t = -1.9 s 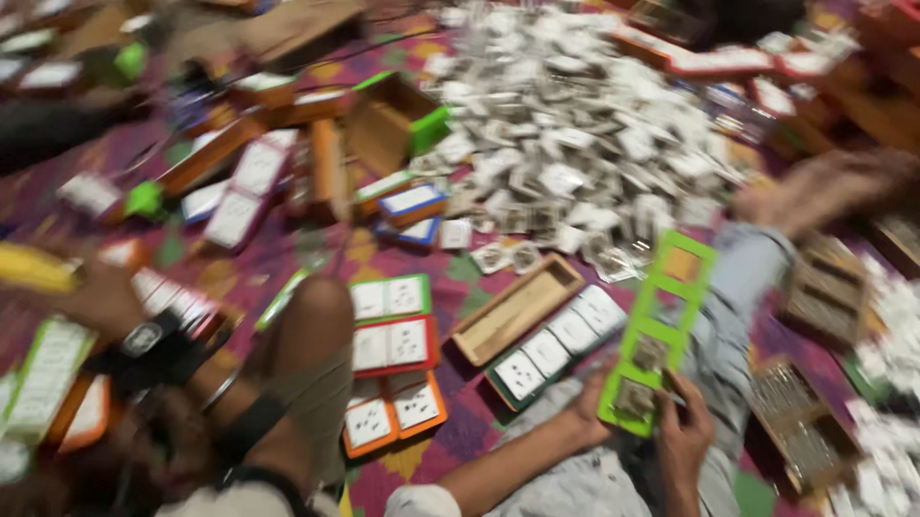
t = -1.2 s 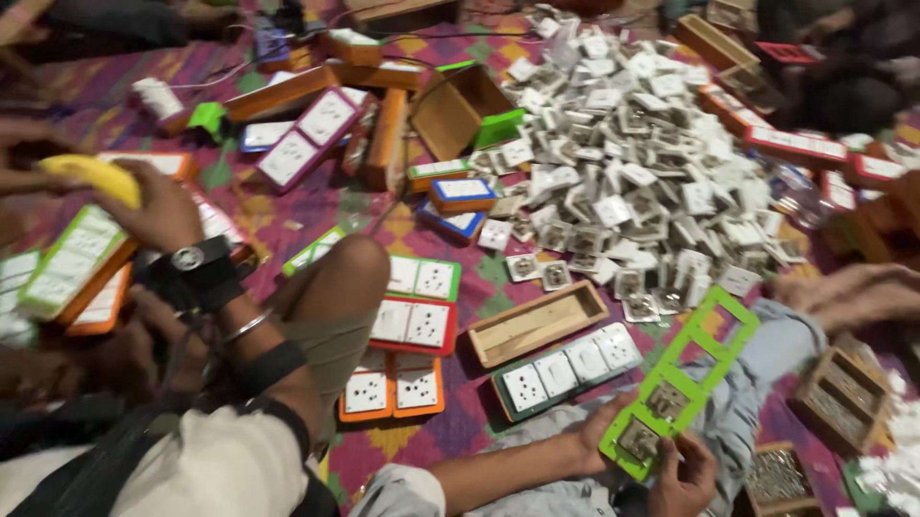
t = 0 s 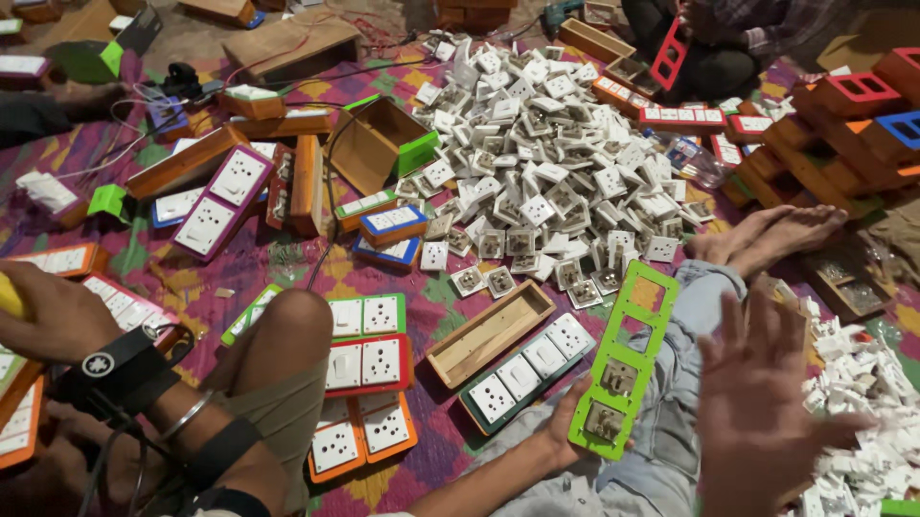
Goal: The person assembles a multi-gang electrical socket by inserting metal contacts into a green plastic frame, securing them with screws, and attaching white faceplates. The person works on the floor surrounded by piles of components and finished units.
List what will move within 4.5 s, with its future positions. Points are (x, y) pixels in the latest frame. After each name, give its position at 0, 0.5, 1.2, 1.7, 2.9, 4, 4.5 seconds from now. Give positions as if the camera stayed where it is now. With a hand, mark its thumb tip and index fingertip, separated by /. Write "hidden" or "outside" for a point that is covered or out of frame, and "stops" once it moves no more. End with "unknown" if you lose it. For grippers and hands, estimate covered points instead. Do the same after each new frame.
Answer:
right hand: (822, 418)/(787, 333) outside outside/(884, 348) outside/(847, 346) (855, 457)/(780, 427) (813, 473)/(739, 437) (811, 463)/(741, 422)

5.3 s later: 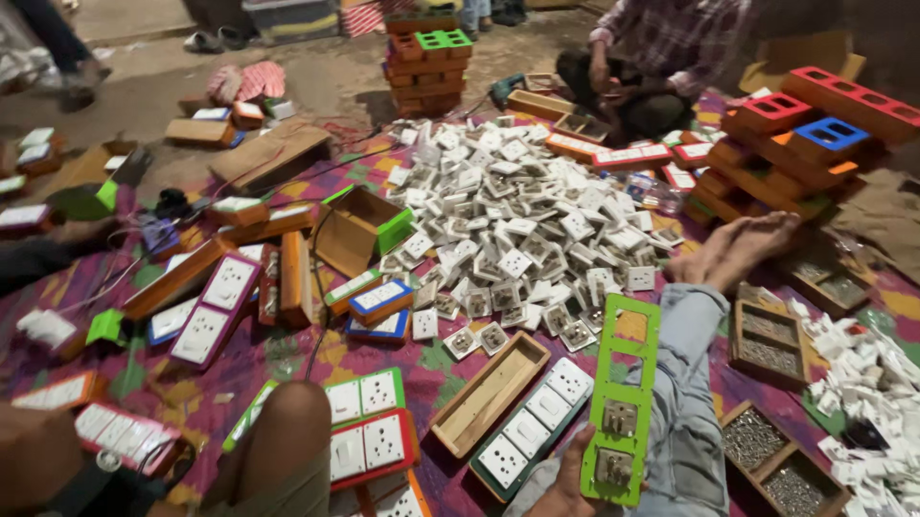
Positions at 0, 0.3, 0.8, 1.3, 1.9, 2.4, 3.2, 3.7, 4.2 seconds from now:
green socket frame with white modules: (621, 399) (626, 390) (633, 387) (623, 403) (623, 408) (620, 422) (673, 445) (636, 465) (629, 468)
left hand: (590, 419)/(633, 419) (598, 413)/(632, 420) (603, 420)/(634, 425) (589, 426)/(628, 431) (587, 439)/(629, 442) (583, 460)/(624, 465) outside/(627, 476) outside/(643, 516) (636, 511)/(639, 509)
right hand: (819, 417)/(758, 380) (742, 326)/(694, 301) (676, 295)/(642, 267) (745, 361)/(719, 316) outside/(749, 501) (662, 508)/(681, 485) outside/(670, 508) outside (769, 473)/(774, 460)

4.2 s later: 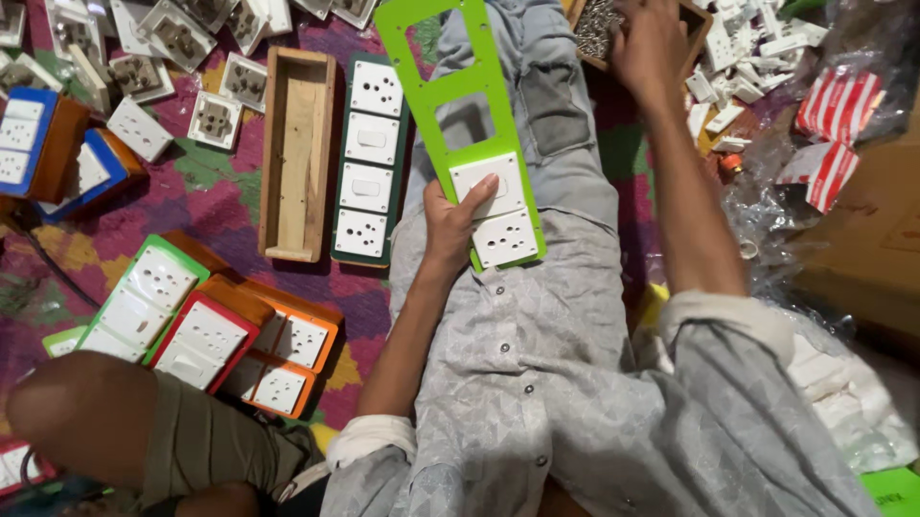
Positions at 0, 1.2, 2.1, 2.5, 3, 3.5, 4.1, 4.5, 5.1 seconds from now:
green socket frame with white modules: (469, 138) (477, 138) (488, 140) (501, 132) (498, 127) (494, 116) (495, 111) stops
left hand: (490, 181)/(495, 173) (490, 179)/(499, 175) (505, 182)/(507, 170) (511, 185)/(508, 163) (506, 168)/(502, 159) (501, 150)/(500, 142) (501, 146)/(499, 136) stops
right hand: (615, 25)/(618, 4) (597, 103)/(597, 99) (519, 168)/(537, 160) (529, 165)/(555, 149) (533, 158)/(533, 151) (532, 137)/(536, 117) (534, 130)/(542, 114) (538, 128)/(546, 113) (540, 125)/(537, 110)

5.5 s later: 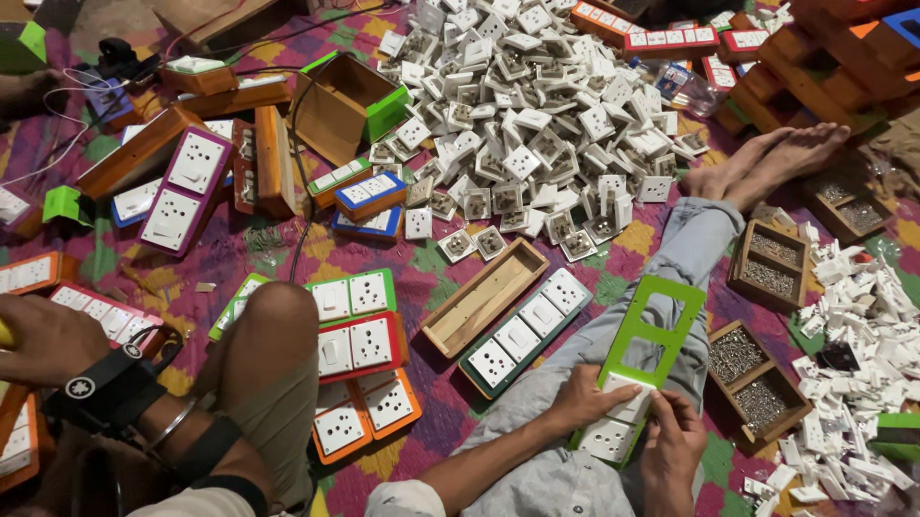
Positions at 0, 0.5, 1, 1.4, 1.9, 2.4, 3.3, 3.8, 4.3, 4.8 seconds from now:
green socket frame with white modules: (637, 371) (638, 371) (611, 349) (628, 368) (626, 416) (671, 437) (618, 343) (622, 337) stops
left hand: (636, 391)/(628, 387) (636, 391)/(629, 385) (613, 353)/(611, 349) (630, 420)/(633, 353) (599, 457)/(651, 398) (605, 462)/(636, 394) (588, 350)/(623, 365) (600, 337)/(630, 343) stops
right hand: (659, 398)/(665, 392) (658, 398)/(676, 399) (626, 424)/(629, 413) (678, 453)/(678, 441) (712, 503)/(700, 489) (808, 469)/(758, 452) (736, 398)/(753, 410) (689, 369)/(696, 364) (649, 348)/(655, 342) (644, 348)/(651, 344)

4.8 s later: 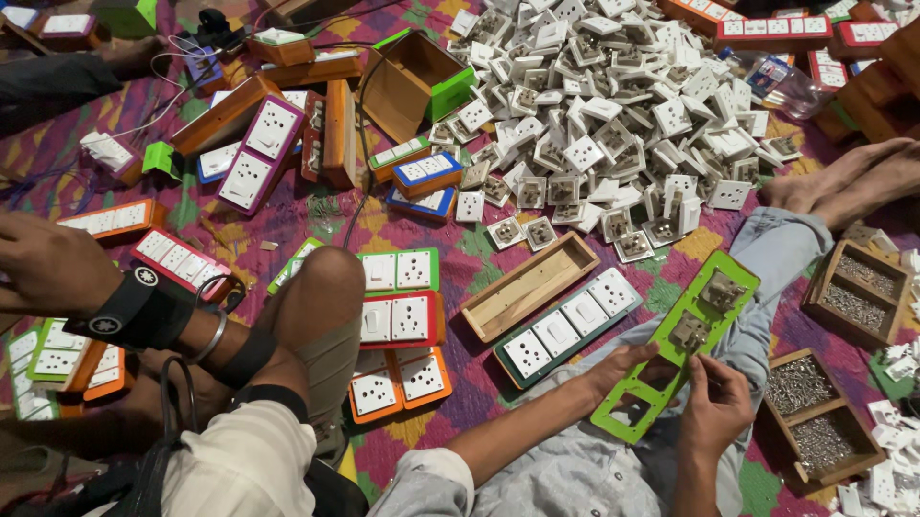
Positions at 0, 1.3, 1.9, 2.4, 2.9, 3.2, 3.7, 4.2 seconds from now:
green socket frame with white modules: (676, 346) (680, 350) (661, 345) (661, 348) (658, 351) (659, 350) (667, 352) (719, 410)
left hand: (653, 346)/(677, 351) (655, 347)/(682, 354) (636, 331)/(678, 342) (621, 345)/(662, 359) (620, 346)/(661, 357) (620, 347)/(661, 355) (635, 377)/(664, 359) (656, 397)/(668, 360)
right hand: (696, 361)/(705, 358) (698, 362)/(708, 361) (675, 367)/(687, 358) (663, 379)/(683, 379) (658, 383)/(686, 369) (658, 382)/(686, 370) (663, 388)/(695, 379) (708, 455)/(708, 426)

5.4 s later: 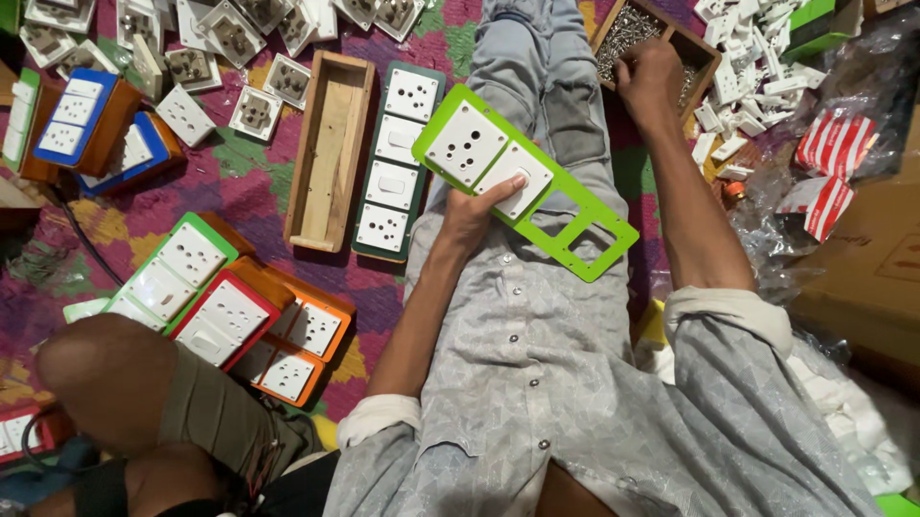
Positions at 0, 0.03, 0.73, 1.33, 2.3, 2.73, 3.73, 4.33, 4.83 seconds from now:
green socket frame with white modules: (525, 184) (524, 183) (524, 180) (527, 180) (521, 163) (568, 118) (494, 257) (517, 286) (525, 278)
left hand: (515, 184)/(517, 159) (512, 183)/(517, 158) (479, 165)/(509, 143) (480, 171)/(509, 159) (486, 164)/(517, 149) (545, 133)/(554, 103) (481, 302)/(522, 230) (507, 329)/(543, 240) (510, 310)/(549, 225)
right hand: (614, 54)/(621, 55) (616, 52)/(622, 53) (640, 57)/(641, 59) (490, 199)/(508, 182) (530, 206)/(503, 164) (590, 153)/(598, 82) (529, 285)/(574, 221) (648, 91)/(648, 67) (658, 58)/(664, 54)

